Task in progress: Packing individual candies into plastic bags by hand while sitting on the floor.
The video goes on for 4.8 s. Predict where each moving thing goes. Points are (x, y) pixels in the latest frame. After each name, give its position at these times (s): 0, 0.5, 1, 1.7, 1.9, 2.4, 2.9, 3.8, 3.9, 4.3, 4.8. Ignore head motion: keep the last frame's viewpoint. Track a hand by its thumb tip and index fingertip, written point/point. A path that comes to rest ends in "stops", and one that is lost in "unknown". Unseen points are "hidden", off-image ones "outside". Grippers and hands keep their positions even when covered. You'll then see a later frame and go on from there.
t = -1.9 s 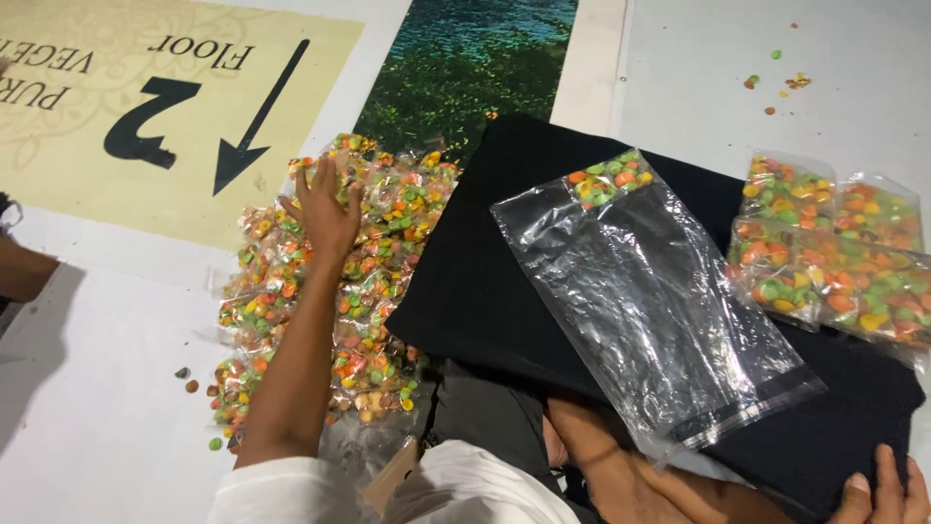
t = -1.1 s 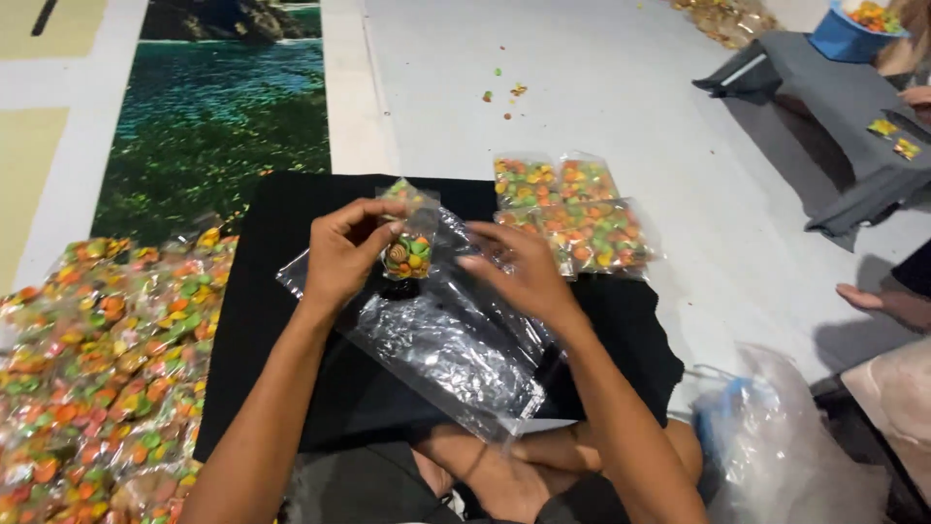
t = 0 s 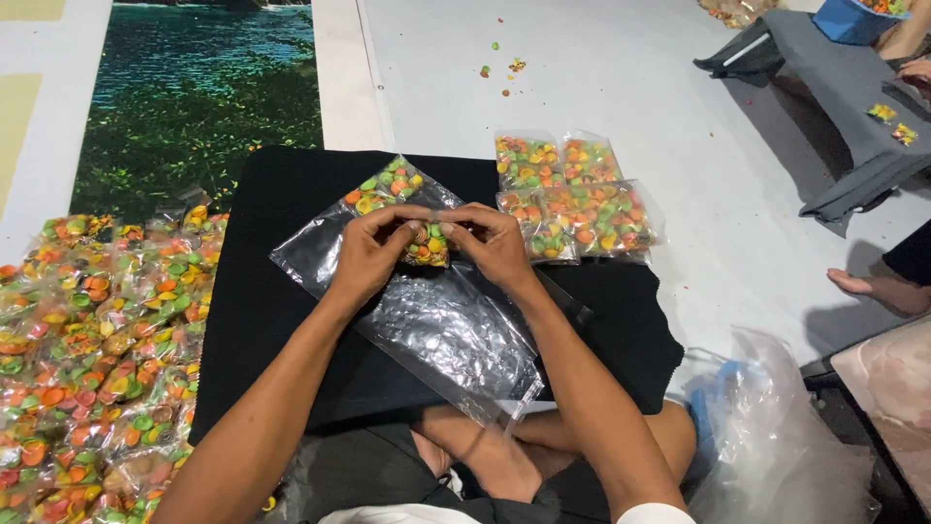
small packet of colorful candies: (426, 243) (426, 238) (434, 222) (434, 221) (421, 217) (431, 214) (441, 208) (596, 333) (602, 337) (621, 384) (592, 368)
left hand: (419, 225)/(430, 213) (418, 224)/(424, 214) (430, 236)/(422, 199) (436, 227)/(427, 215) (431, 228)/(422, 210) (429, 231)/(426, 209) (431, 223)/(430, 199) (420, 243)/(401, 191) (418, 234)/(399, 188) (392, 225)/(375, 188) (399, 229)/(374, 190)
right hand: (443, 228)/(438, 216) (455, 227)/(435, 222) (436, 241)/(440, 211) (447, 237)/(436, 214) (448, 240)/(430, 220) (442, 224)/(453, 183) (444, 227)/(454, 182) (603, 343)/(629, 310) (610, 349)/(636, 315) (631, 401)/(640, 384) (596, 382)/(606, 366)

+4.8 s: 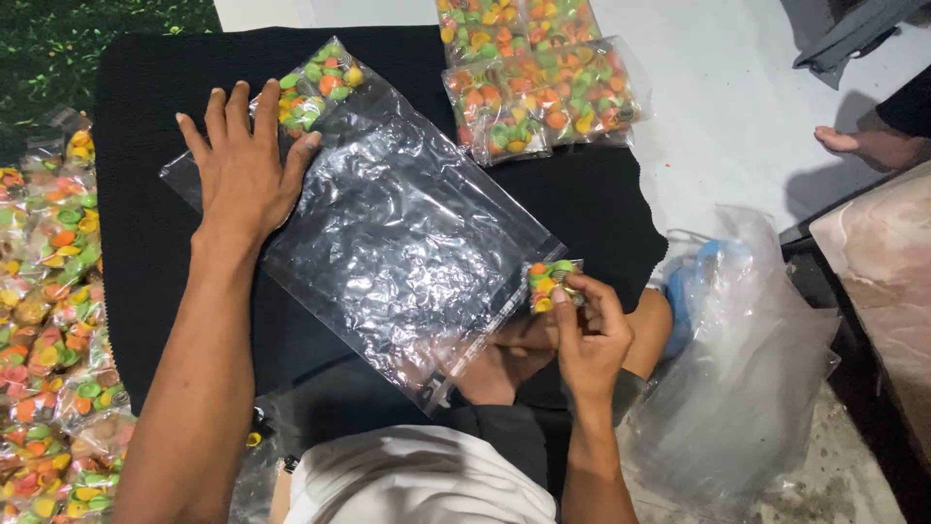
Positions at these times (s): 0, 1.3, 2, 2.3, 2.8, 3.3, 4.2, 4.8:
large clear plastic bag: (371, 221) (371, 218) (355, 194) (374, 209) (364, 217) (373, 210) (384, 214) (379, 199)
small packet of colorful candies: (554, 285) (447, 284) (344, 236) (370, 297) (254, 265) (250, 252) (188, 197) (183, 135)
left hand: (312, 136)/(270, 83) (288, 121)/(256, 78) (228, 87)/(271, 115) (259, 99)/(270, 103) (263, 105)/(265, 81) (254, 101)/(269, 77) (210, 87)/(210, 63) (187, 76)/(186, 41)
right hand: (558, 299)/(569, 281) (496, 287)/(491, 259) (419, 223)/(422, 193) (439, 272)/(438, 245) (366, 253)/(349, 208) (332, 238)/(332, 205) (307, 220)/(280, 172) (265, 201)/(254, 137)

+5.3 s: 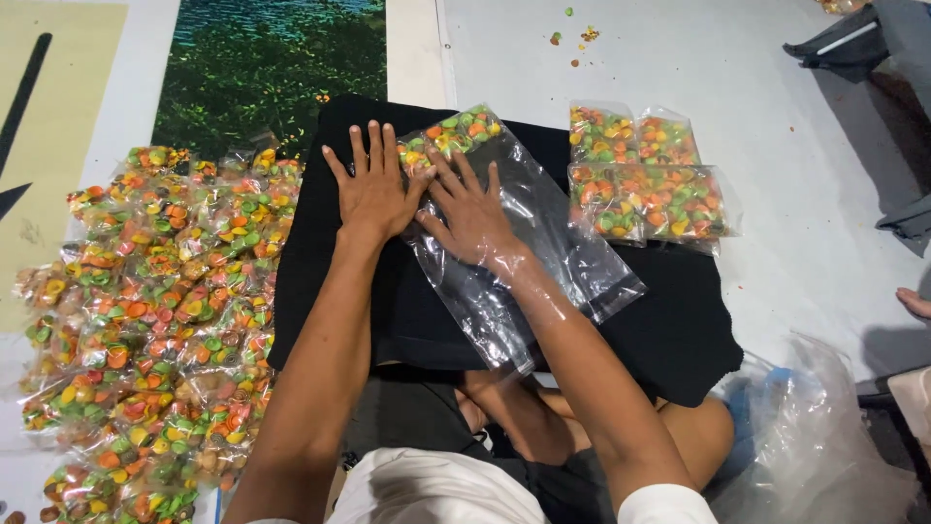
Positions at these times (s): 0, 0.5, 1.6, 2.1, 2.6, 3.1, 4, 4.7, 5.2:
large clear plastic bag: (499, 237) (504, 235) (494, 243) (519, 280) stops
small packet of colorful candies: (415, 154) (415, 152) (434, 191) stops
small packet of colorful candies: hidden hidden hidden hidden hidden (154, 322) (431, 401) (432, 363) (436, 366)
left hand: (424, 169)/(387, 129) (427, 169)/(388, 131) (376, 184)/(344, 125) (142, 426)/(120, 409) (97, 346)/(97, 298) (112, 302)/(112, 284) (432, 385)/(436, 353) (437, 382)/(443, 371) (434, 390)/(421, 387)
right hand: (421, 214)/(420, 170) (418, 213)/(421, 174) (550, 329)/(554, 274) (628, 385)/(630, 374) (576, 390)/(576, 380) (564, 418)/(563, 407) (455, 383)/(446, 379) (456, 382)/(450, 371) (449, 399)/(454, 400)

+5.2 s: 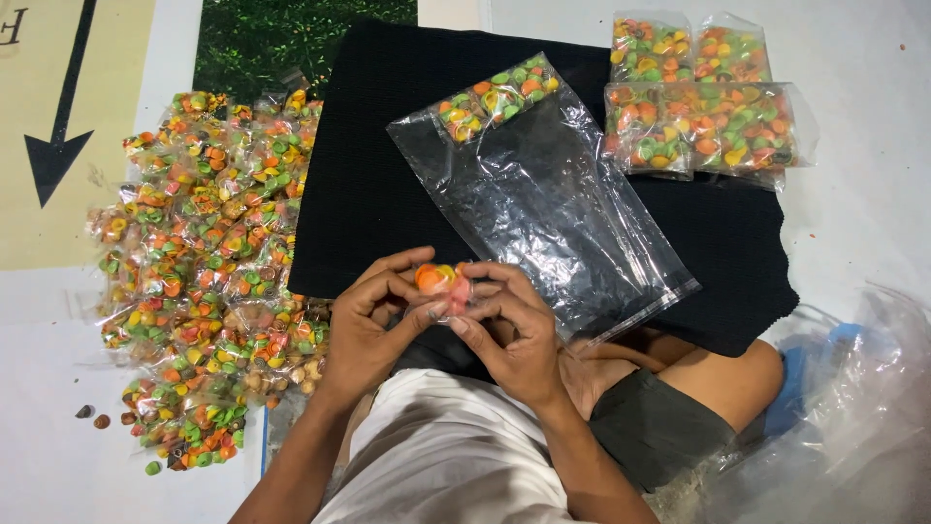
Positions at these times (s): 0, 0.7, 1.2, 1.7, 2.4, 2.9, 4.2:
large clear plastic bag: (541, 204) (541, 204) (541, 204) (526, 198) (510, 194) (511, 203) (512, 219)
small packet of colorful candies: (442, 287) (456, 299) (519, 335) (682, 339) (607, 344) (506, 268) (398, 135)
left hand: (440, 310)/(428, 307) (447, 315)/(451, 291) (473, 364)/(468, 303) (613, 367)/(597, 327) (525, 327)/(529, 312) (534, 323)/(533, 322) (535, 342)/(542, 336)
right hand: (452, 318)/(459, 320) (456, 314)/(464, 273) (521, 350)/(534, 332) (684, 364)/(691, 341) (590, 383)/(596, 351) (537, 313)/(519, 267) (437, 184)/(430, 136)

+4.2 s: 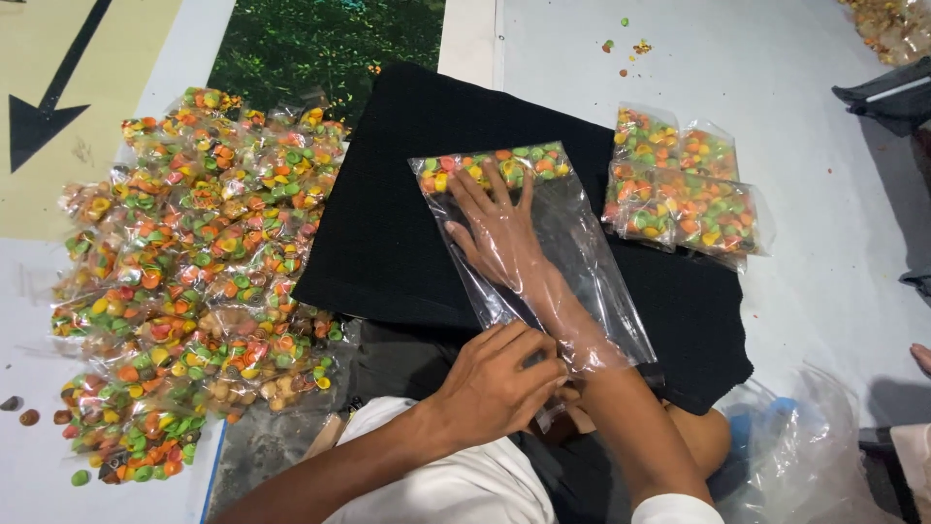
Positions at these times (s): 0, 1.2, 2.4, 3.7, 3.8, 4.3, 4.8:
small packet of colorful candies: hidden hidden (146, 336) (468, 362) (469, 356) (470, 361) (475, 352)
left hand: (551, 381)/(559, 375) (492, 192)/(487, 143) (167, 328)/(141, 323) (472, 362)/(460, 292) (476, 362)/(459, 292) (458, 336)/(475, 331) (461, 343)/(471, 302)
right hand: (451, 223)/(450, 179) (615, 375)/(613, 343) unknown

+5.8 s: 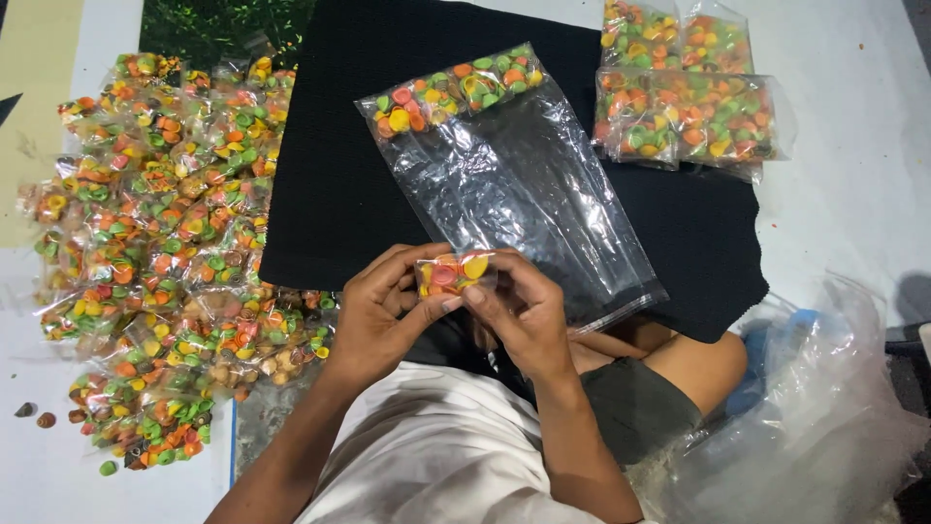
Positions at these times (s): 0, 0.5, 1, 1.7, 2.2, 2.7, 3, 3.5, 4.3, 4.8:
large clear plastic bag: (509, 196) (509, 196) (509, 196) (509, 196) (521, 191) (532, 197) (545, 209) (531, 206) (529, 212) (548, 197)
small packet of colorful candies: (452, 275) (465, 275) (469, 274) (569, 312) (648, 357) (605, 333) (587, 249) (562, 228) (547, 120) (553, 110)
left hand: (458, 300)/(452, 250) (464, 302)/(462, 263) (482, 318)/(457, 257) (523, 337)/(522, 278) (612, 322)/(615, 275) (603, 297)/(609, 289) (602, 329)/(611, 300) (526, 396)/(535, 318) (528, 395)/(540, 333) (499, 392)/(528, 354)
right hand: (469, 294)/(468, 264) (471, 285)/(469, 253) (466, 289)/(468, 270) (578, 334)/(596, 298) (666, 362)/(669, 349) (608, 352)/(608, 326) (585, 305)/(590, 259) (553, 295)/(560, 251) (505, 191)/(533, 142) (519, 208)/(535, 154)

